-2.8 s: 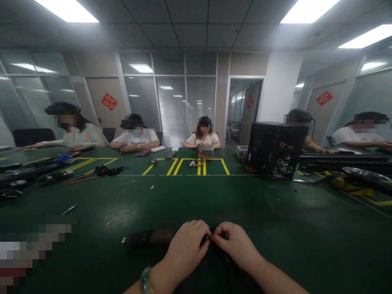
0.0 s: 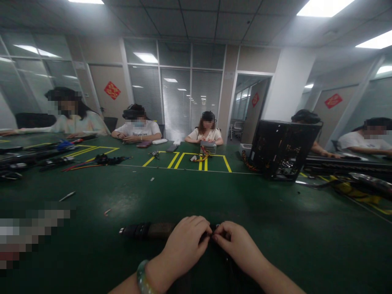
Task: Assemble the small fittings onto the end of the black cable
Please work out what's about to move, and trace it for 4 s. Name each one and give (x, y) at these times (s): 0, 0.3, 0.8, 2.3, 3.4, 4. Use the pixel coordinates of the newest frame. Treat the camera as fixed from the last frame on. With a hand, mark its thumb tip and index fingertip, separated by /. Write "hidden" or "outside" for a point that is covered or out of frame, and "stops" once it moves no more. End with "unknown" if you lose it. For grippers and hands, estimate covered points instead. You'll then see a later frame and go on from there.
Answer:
left hand: (206, 238)/(210, 236) (207, 238)/(210, 236) (207, 238)/(210, 234) (200, 248)/(212, 238) (206, 231)/(209, 231) (206, 232)/(209, 231)

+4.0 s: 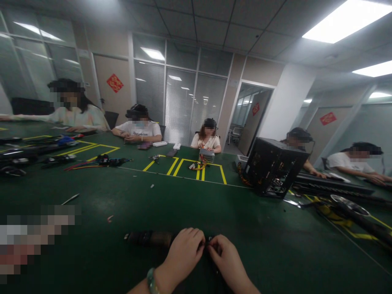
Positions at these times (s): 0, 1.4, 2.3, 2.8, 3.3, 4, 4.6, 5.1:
black cable: (217, 270) (229, 248) (216, 267) stops
right hand: (212, 247)/(211, 250) (229, 229)/(226, 231) (212, 247)/(208, 246) (212, 247)/(207, 247) (213, 248)/(209, 249) (212, 249)/(208, 250) (212, 250)/(209, 247) (211, 248)/(209, 250)

